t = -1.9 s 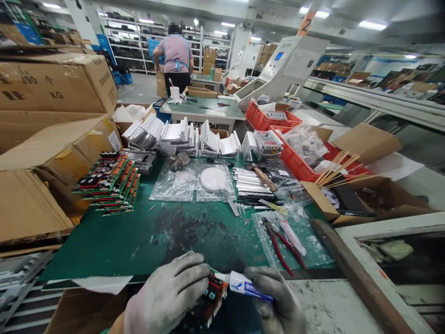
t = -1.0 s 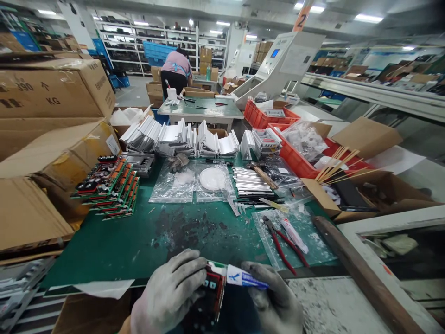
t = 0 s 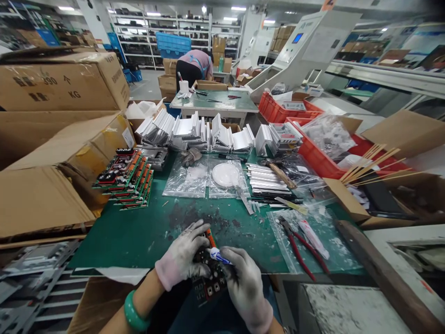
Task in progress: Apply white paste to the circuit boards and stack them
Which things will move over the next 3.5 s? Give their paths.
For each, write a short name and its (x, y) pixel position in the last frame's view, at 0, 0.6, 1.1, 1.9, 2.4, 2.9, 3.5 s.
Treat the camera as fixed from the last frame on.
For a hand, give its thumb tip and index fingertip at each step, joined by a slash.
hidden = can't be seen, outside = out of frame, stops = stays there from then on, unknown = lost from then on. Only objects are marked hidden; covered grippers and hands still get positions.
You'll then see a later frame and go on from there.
white and blue paste tube: (219, 256) (216, 259) (233, 266) (231, 263) (247, 277) (247, 282) (221, 261)
green circuit board with orange connectors: (207, 271) (205, 269) (209, 267) (207, 263) stops
left hand: (212, 274)/(208, 246) (212, 271)/(206, 244) (215, 286)/(211, 249) (218, 309)/(210, 260) (211, 290)/(207, 279) (207, 291)/(206, 283) (209, 293)/(209, 284)
right hand: (225, 260)/(219, 254) (223, 265)/(217, 259) (242, 270)/(237, 261) (240, 264)/(235, 259) (256, 277)/(250, 273) (257, 278)/(250, 274) (230, 271)/(220, 264)

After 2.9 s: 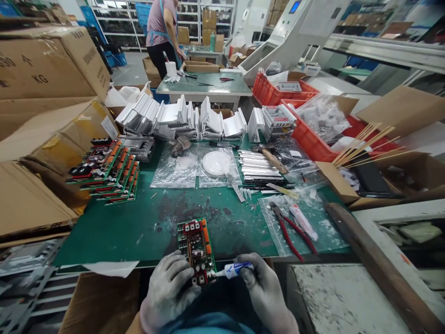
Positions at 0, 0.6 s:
white and blue paste tube: (235, 269) (208, 252)
right hand: (244, 265)/(238, 262) (217, 261)/(206, 255)

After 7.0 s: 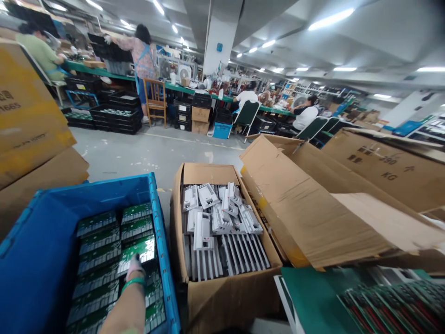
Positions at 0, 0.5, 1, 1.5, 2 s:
green circuit board with orange connectors: hidden (112, 214) outside outside outside

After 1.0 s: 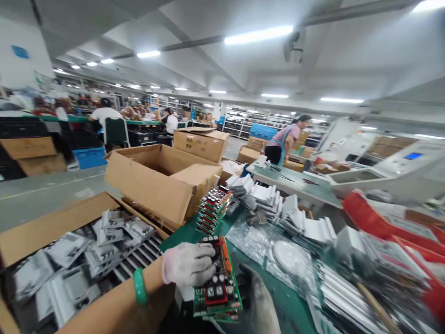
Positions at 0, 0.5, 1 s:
green circuit board with orange connectors: (219, 299) (227, 281) (223, 282)
green circuit board with orange connectors: (216, 274) (251, 291) (255, 304)
left hand: (196, 266)/(198, 264) (221, 273)/(235, 266) (212, 297)/(217, 282)
right hand: (257, 277)/(241, 269) (267, 283)/(266, 272) (269, 295)/(269, 284)

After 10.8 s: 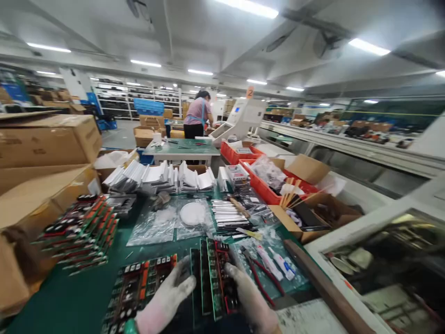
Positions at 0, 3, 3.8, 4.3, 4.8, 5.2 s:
green circuit board with orange connectors: (127, 295) hidden (91, 324) (84, 331) outside outside
green circuit board with orange connectors: (197, 283) (166, 293) stops
green circuit board with orange connectors: (208, 278) (188, 282) stops
thin flat metal blade: (248, 233) (248, 234) (208, 240) (172, 246) (147, 283) (151, 283)
right hand: (227, 259)/(217, 248) (254, 237)/(252, 238) unknown

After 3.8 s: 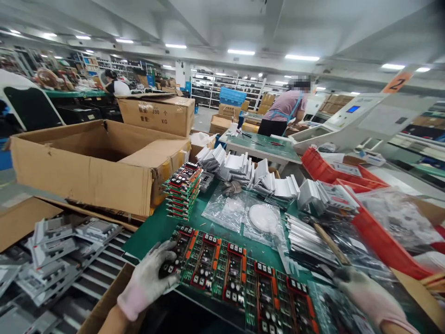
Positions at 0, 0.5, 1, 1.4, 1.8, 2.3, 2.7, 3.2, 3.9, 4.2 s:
green circuit board with orange connectors: (179, 252) (177, 255) (173, 256) (178, 297) (215, 316) outside outside outside outside outside
thin flat metal blade: (285, 250) (250, 234) (226, 253) (235, 259) (248, 294) (254, 305) (260, 317) (256, 319) (251, 321) hidden
left hand: (174, 272)/(174, 260) (166, 260)/(170, 247) (179, 231)/(182, 227) (181, 267)/(188, 256) (212, 312)/(221, 290) outside/(232, 311) outside/(239, 329) outside/(243, 329) outside (223, 329)/(230, 313)

